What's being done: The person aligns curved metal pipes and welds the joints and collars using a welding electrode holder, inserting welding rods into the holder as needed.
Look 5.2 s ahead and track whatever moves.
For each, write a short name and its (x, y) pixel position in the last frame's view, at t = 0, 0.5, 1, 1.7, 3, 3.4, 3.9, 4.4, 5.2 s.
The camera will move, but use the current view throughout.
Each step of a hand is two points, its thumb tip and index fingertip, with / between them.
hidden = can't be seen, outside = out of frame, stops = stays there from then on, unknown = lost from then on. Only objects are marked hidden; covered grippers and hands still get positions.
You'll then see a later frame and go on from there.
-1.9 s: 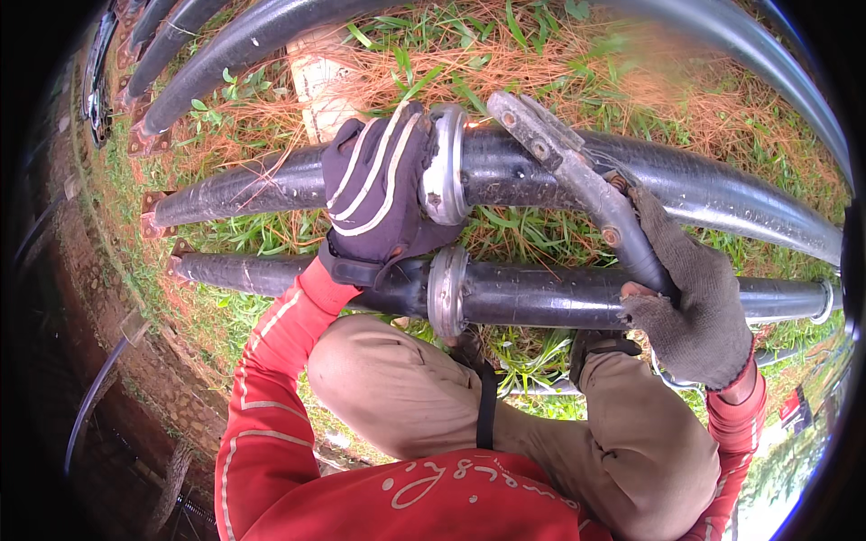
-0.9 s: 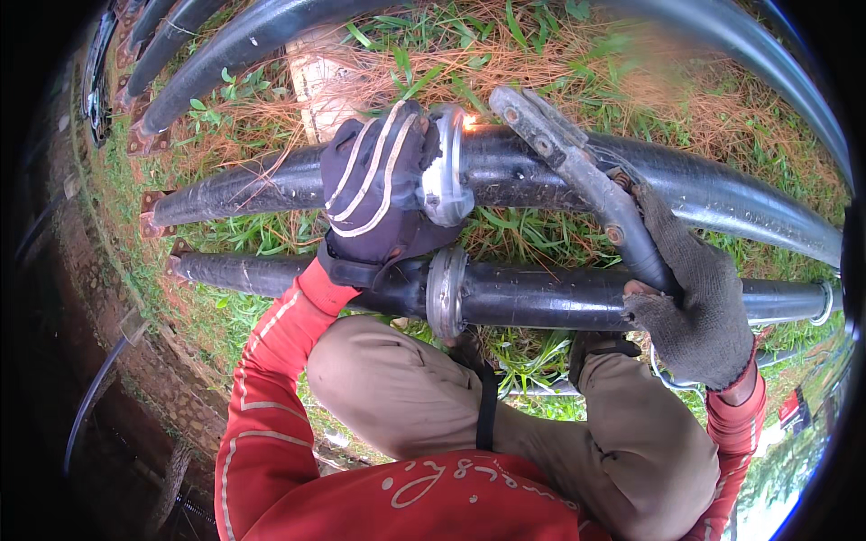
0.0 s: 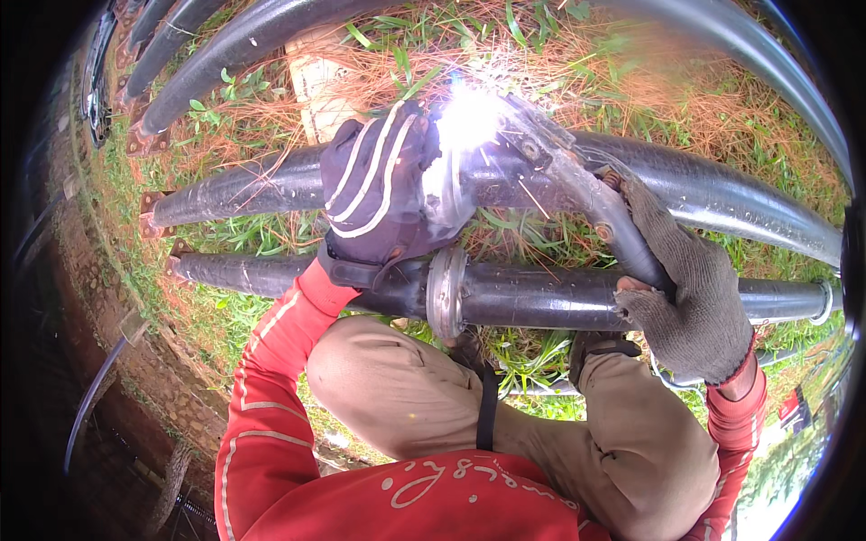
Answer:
welding electrode holder: (590, 193) (612, 168) (592, 188) (588, 191) (588, 190) (586, 191) (587, 191) (614, 181) (694, 363)
left hand: (456, 199)/(427, 118) (459, 197)/(426, 110) (454, 193)/(422, 112) (454, 194)/(430, 118) (448, 197)/(416, 116) (450, 197)/(417, 115) (452, 197)/(421, 115) (453, 196)/(422, 116) (443, 209)/(417, 90)
right hand: (630, 290)/(633, 188) (658, 275)/(656, 164) (641, 287)/(640, 184) (639, 289)/(634, 187) (641, 287)/(636, 185) (636, 288)/(632, 188) (639, 285)/(634, 188) (649, 289)/(660, 182) (635, 420)/(711, 354)

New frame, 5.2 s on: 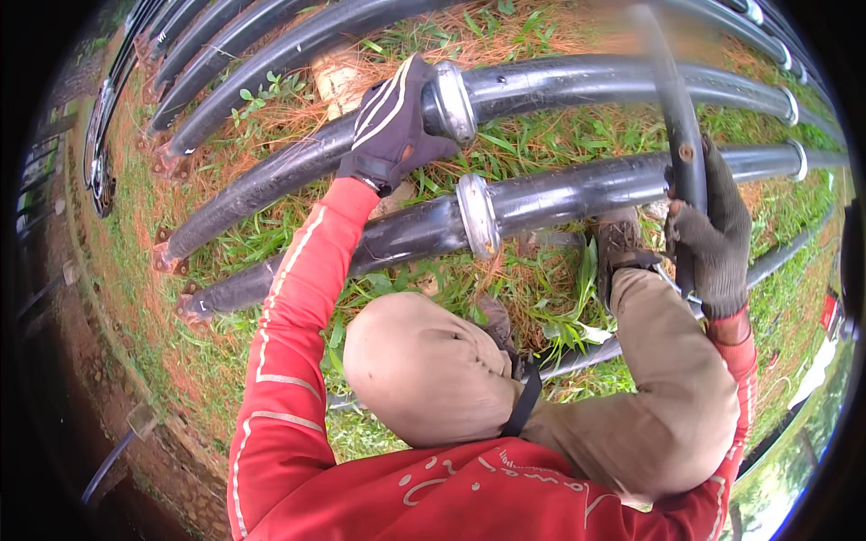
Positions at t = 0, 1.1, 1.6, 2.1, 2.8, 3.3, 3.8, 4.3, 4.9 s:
welding electrode holder: (681, 135) (537, 239) (504, 216) (508, 213) (545, 185) (529, 163) (536, 170) (562, 191) (550, 174)
left hand: (452, 152)/(421, 55) (438, 131)/(404, 82) (409, 92)/(395, 74) (412, 88)/(395, 74) (411, 90)/(399, 87) (414, 89)/(401, 88) (429, 106)/(406, 79) (448, 139)/(413, 68) (443, 151)/(416, 90)
right hand: (679, 205)/(694, 139) (534, 254)/(523, 235) (491, 221)/(487, 220) (497, 218)/(490, 219) (538, 221)/(558, 202) (526, 199)/(540, 178) (537, 207)/(551, 180) (555, 236)/(579, 192) (552, 234)/(575, 177)

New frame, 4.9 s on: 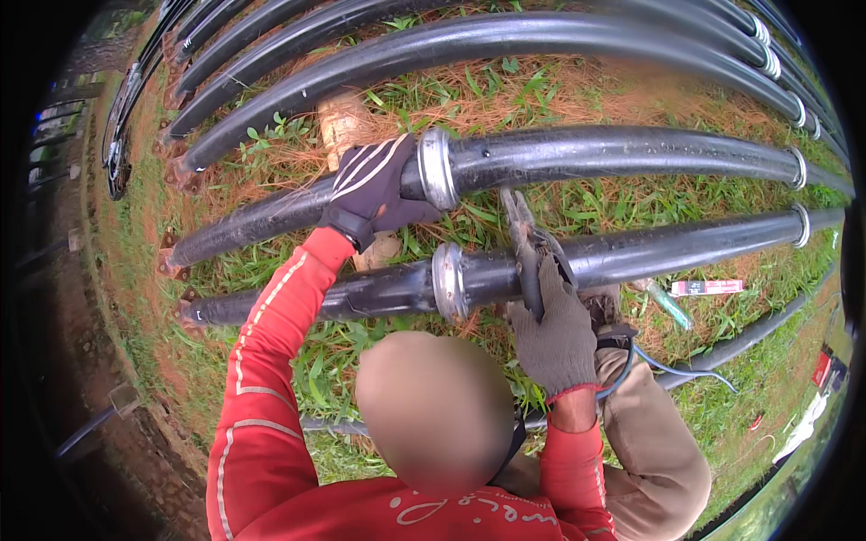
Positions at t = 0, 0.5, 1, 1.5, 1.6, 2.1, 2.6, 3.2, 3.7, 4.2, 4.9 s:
welding electrode holder: (528, 250) (504, 252) (517, 251) (522, 253) (520, 251) (507, 256) (507, 258) (507, 261) (511, 260) (511, 251) (515, 231)
left hand: (432, 214)/(412, 150) (427, 231)/(414, 142) (428, 234)/(416, 146) (428, 233)/(416, 144) (427, 233)/(416, 144) (429, 234)/(415, 142) (425, 233)/(423, 137) (429, 223)/(421, 132) (419, 188)/(417, 126) (414, 185)/(417, 125) (432, 204)/(416, 127)
right hand: (520, 309)/(553, 254) (502, 318)/(525, 259) (515, 315)/(538, 252) (520, 308)/(544, 250) (518, 304)/(544, 244) (510, 313)/(528, 251) unknown

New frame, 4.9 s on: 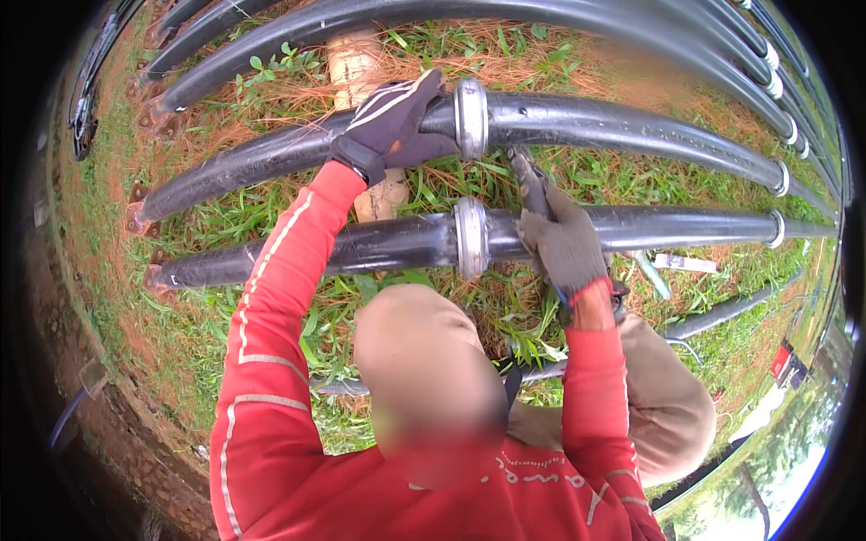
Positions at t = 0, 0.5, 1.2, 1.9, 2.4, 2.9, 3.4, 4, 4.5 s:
welding electrode holder: (533, 189) (516, 181) (541, 231) (517, 246) (510, 244) (505, 241) (679, 278) (745, 256) (732, 206)
left hand: (448, 154)/(439, 74) (451, 141)/(429, 78) (446, 155)/(436, 71) (409, 152)/(397, 100) (402, 149)/(390, 102) (403, 149)/(390, 99) (401, 146)/(392, 97) (388, 152)/(378, 97) (350, 222)/(315, 187)
right hand: (528, 219)/(532, 202) (513, 207)/(518, 189) (530, 275)/(532, 244) (501, 264)/(498, 260) (497, 259)/(495, 258) (490, 260)/(488, 253) (626, 342)/(685, 283) (752, 318)/(779, 279) (725, 258)/(751, 232)

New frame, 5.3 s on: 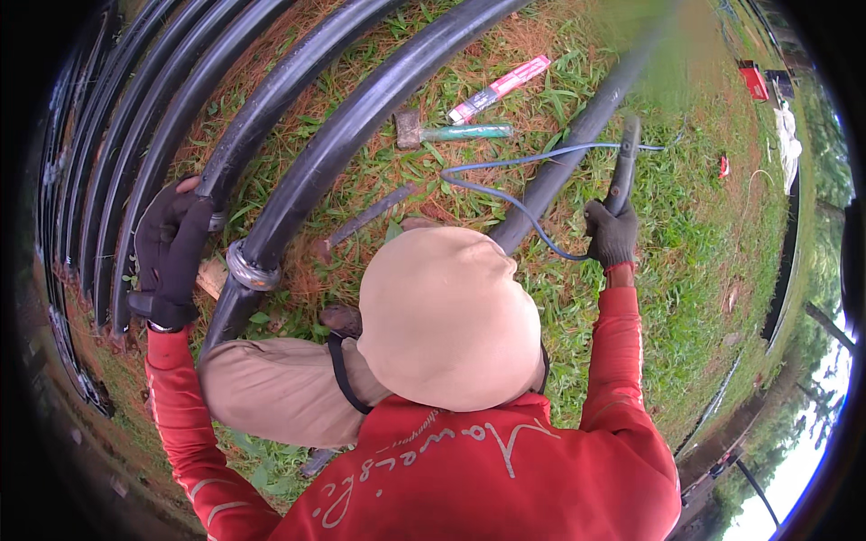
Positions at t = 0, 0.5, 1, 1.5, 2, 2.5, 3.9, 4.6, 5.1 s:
welding electrode holder: (624, 172) (536, 108) (575, 107) (448, 35) (264, 85) (323, 65) (184, 185) (181, 213) (186, 208)
thin welding rod: hidden hidden hidden hidden (223, 97) (87, 132) (188, 293) (212, 329) (215, 326)
left hand: (201, 208)/(199, 181) (325, 260)/(318, 225) (360, 272)/(358, 240) (362, 174)/(341, 111) (274, 175)/(296, 143) (117, 204)/(110, 173) (193, 302)/(184, 300) (209, 289)/(199, 284) (214, 286)/(201, 283)
right hand: (591, 201)/(599, 199) (515, 126)/(520, 124) (542, 135)/(545, 123) (447, 115)/(432, 63) (291, 184)/(274, 131) (318, 130)/(324, 106) (207, 197)/(194, 159) (193, 222)/(185, 191) (195, 214)/(186, 185)

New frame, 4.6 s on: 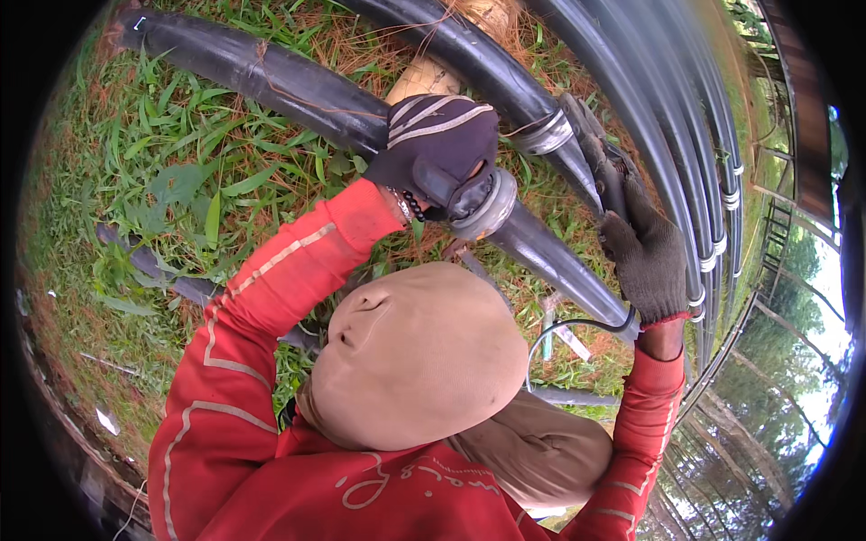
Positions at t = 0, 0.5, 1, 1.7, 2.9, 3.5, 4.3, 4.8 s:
left hand: (483, 153)/(487, 129) (478, 154)/(485, 130) (479, 150)/(483, 125) (481, 151)/(486, 124) (486, 154)/(493, 125) (483, 154)/(491, 118) (496, 139)/(488, 126) (484, 152)/(491, 119)

